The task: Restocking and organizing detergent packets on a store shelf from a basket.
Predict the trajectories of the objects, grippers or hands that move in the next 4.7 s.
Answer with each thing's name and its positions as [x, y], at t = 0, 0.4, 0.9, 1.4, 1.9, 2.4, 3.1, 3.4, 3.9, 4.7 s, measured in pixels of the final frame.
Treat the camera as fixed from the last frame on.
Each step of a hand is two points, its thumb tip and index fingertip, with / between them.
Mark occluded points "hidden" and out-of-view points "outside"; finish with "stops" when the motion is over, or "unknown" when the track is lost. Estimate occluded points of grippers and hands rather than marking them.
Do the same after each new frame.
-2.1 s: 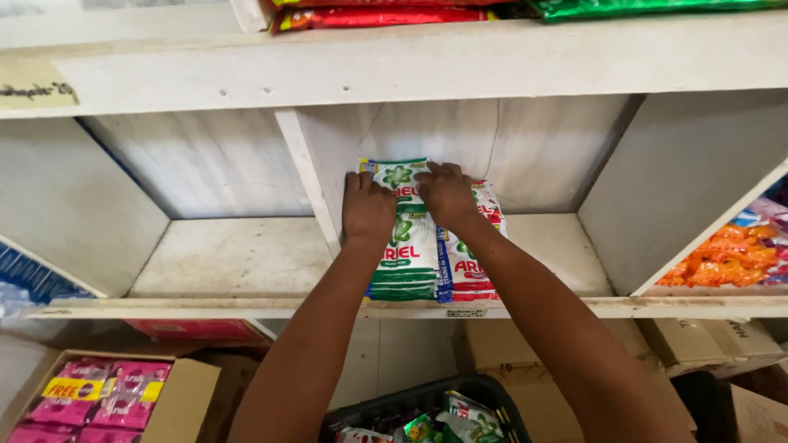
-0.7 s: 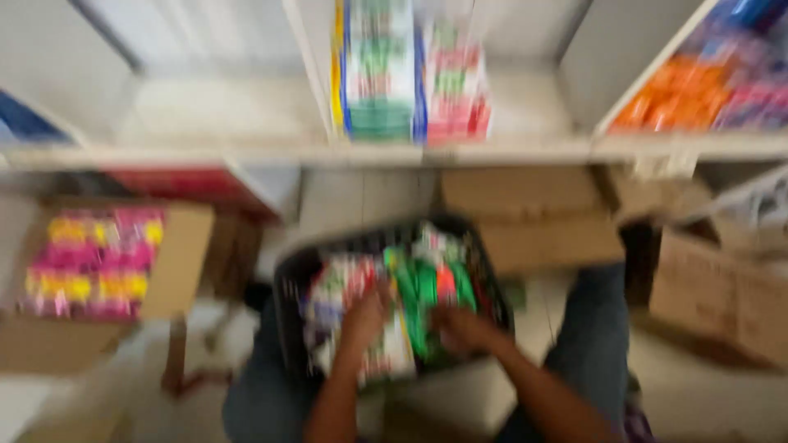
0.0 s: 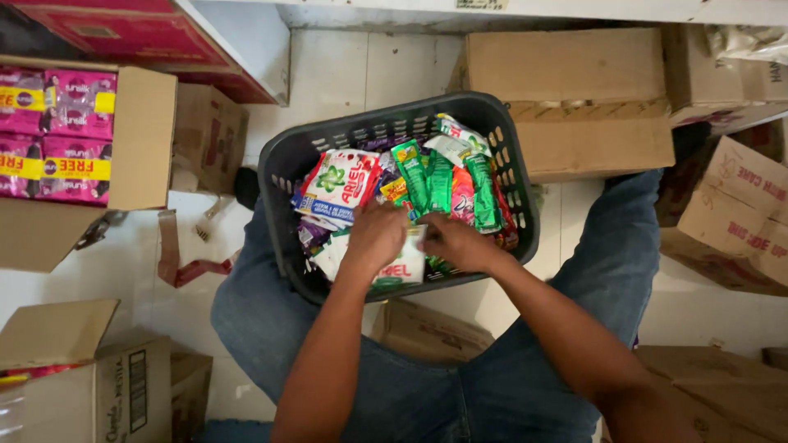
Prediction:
green and white Ariel packet: [396, 258] [436, 234] [449, 221] [445, 222] [451, 238] [441, 209] [429, 54] outside outside hidden
red and white Ariel packet: [339, 183] [339, 183] [339, 183] [339, 183] [339, 183] [339, 183] [339, 183] [339, 183] [339, 183] [340, 162]
left hand: [400, 227]/[398, 224] [421, 207]/[415, 203] [426, 208]/[429, 212] [430, 211]/[428, 216] [443, 222]/[438, 214] [425, 214]/[425, 208] [373, 54]/[367, 39] outside outside [350, 162]/[349, 152]
right hand: [423, 247]/[422, 228] [445, 228]/[448, 211] [461, 208]/[462, 200] [462, 205]/[464, 194] [460, 205]/[462, 181] [467, 197]/[474, 173] [483, 40]/[481, 32] outside outside [439, 202]/[438, 201]

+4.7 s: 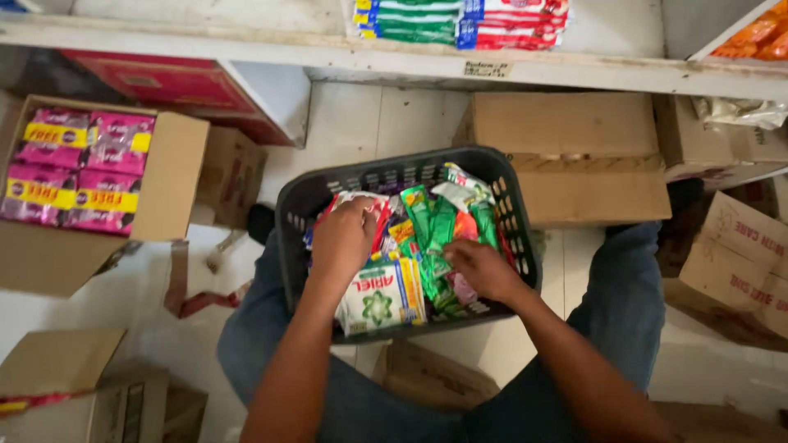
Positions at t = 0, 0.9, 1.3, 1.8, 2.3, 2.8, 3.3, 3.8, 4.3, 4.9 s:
red and white Ariel packet: [358, 212] [434, 259] [436, 251] [439, 239] [533, 108] outside outside outside stops
red and white Ariel packet: hidden [354, 227] [354, 227] [354, 227] [354, 227] [354, 227] [354, 227] [354, 227] [354, 227] [393, 216]
left hand: [370, 213]/[370, 205] [434, 278]/[421, 265] [416, 260]/[404, 246] [426, 254]/[420, 242] [493, 122]/[479, 98] outside outside [459, 167]/[458, 152] [415, 226]/[409, 223] [410, 236]/[409, 233]
right hand: [448, 250]/[447, 249] [451, 250]/[457, 237] [452, 248]/[458, 245] [461, 236]/[466, 234] [570, 108]/[558, 113] outside outside [507, 191]/[502, 190] [451, 253]/[449, 249] [427, 203]/[428, 198]

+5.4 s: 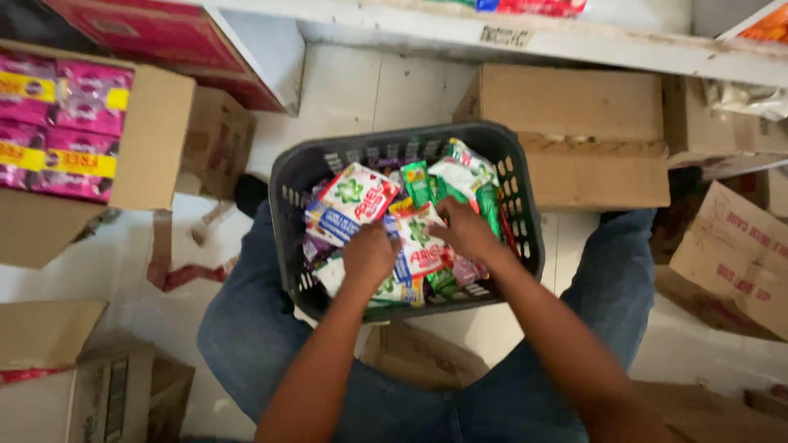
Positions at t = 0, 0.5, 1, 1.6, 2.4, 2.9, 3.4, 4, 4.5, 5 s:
red and white Ariel packet: [420, 242] [425, 233] [459, 220] outside outside outside stops
red and white Ariel packet: [355, 198] [355, 198] [355, 198] [355, 198] [355, 198] [355, 198] [367, 204] [404, 228] [422, 235] [436, 223]
left hand: [399, 240]/[379, 234] [402, 224]/[400, 225] [428, 226]/[423, 227] outside outside [438, 136]/[432, 127] [345, 204]/[335, 194] [385, 229]/[358, 205] [401, 234]/[392, 215] [415, 229]/[414, 225]
right hand: [425, 231]/[438, 216] [450, 206]/[457, 203] [500, 199]/[502, 204] outside outside [495, 153]/[490, 152] [406, 198]/[407, 198] [423, 235]/[435, 226] [439, 237]/[446, 227] [452, 217]/[448, 216]

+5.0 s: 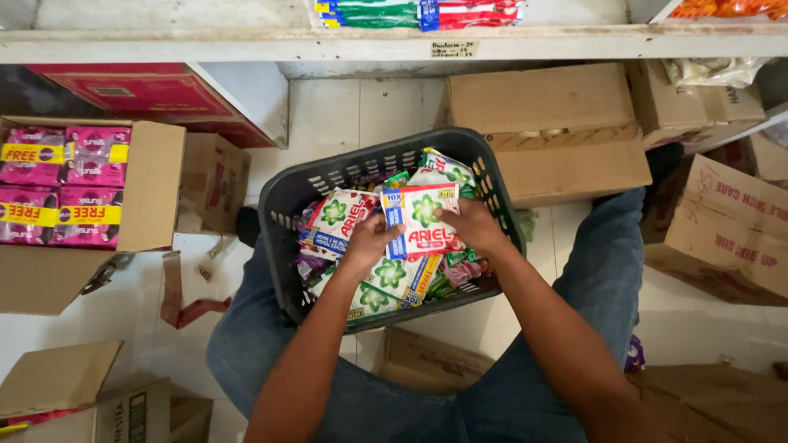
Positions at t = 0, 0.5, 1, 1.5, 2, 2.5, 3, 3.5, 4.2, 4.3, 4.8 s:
red and white Ariel packet: [422, 220] [425, 214] outside outside outside stops
red and white Ariel packet: [339, 219] [339, 219] [339, 219] [339, 219] [339, 219] [339, 219] [339, 219] [336, 216] [375, 212] [378, 215] [382, 222]
left hand: [403, 228]/[402, 225] [402, 232]/[393, 219] outside outside outside [445, 97]/[435, 96] [409, 249]/[404, 245] [368, 230]/[357, 229] [353, 220]/[328, 212] [356, 222]/[327, 213] [354, 222]/[345, 227]
right hand: [436, 213]/[433, 213] [456, 212]/[462, 211] outside outside outside [510, 137]/[505, 133] [437, 250]/[437, 245] [409, 242]/[411, 238] [393, 208]/[402, 207] [390, 202]/[399, 204] [406, 206]/[415, 207]

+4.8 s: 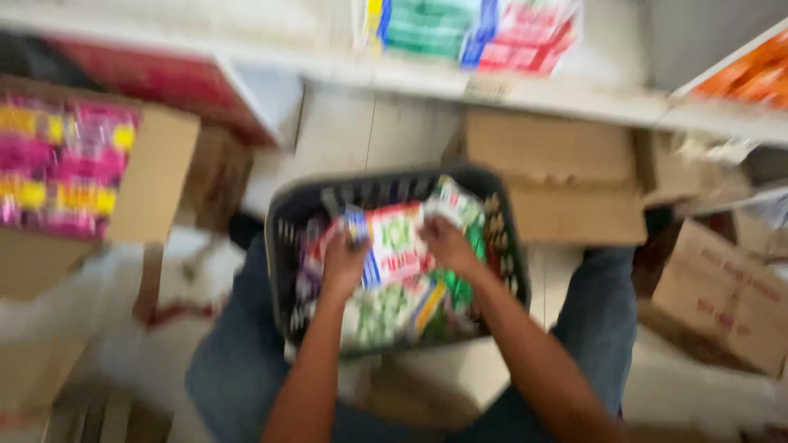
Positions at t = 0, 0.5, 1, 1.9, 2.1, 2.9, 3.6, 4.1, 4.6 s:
red and white Ariel packet: [392, 244] [474, 166] [547, 13] outside [540, 2] stops
red and white Ariel packet: [354, 239] [354, 239] [354, 239] [354, 239] [354, 239] [354, 239] [355, 241] [408, 226] [430, 261]
left hand: [369, 242]/[359, 245] [451, 157]/[434, 160] outside outside outside [373, 251]/[366, 241] [339, 243]/[334, 240] [406, 220]/[401, 200] [415, 246]/[407, 241]
right hand: [419, 231]/[427, 234] [527, 158]/[524, 160] outside outside [606, 28]/outside [449, 279]/[449, 272] [368, 226]/[378, 223] [435, 239]/[431, 227] [438, 249]/[444, 247]

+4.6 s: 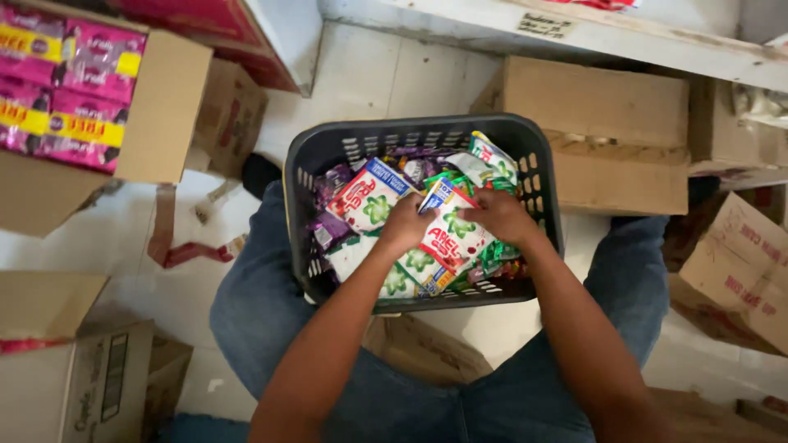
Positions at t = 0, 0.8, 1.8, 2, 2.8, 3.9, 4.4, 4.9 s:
red and white Ariel packet: [453, 228] [451, 212] outside outside outside hidden hidden hidden
red and white Ariel packet: [371, 199] [371, 199] [371, 199] [371, 199] [371, 199] [371, 199] [378, 197] [399, 186]
left hand: [436, 210]/[427, 204] [421, 214]/[414, 214] outside outside outside [410, 213]/[406, 205] [362, 192]/[347, 179] [379, 181]/[376, 180]
right hand: [461, 216]/[467, 213] [470, 207]/[471, 208] outside outside outside [454, 226]/[453, 221] [404, 201]/[415, 196] [442, 179]/[442, 178]

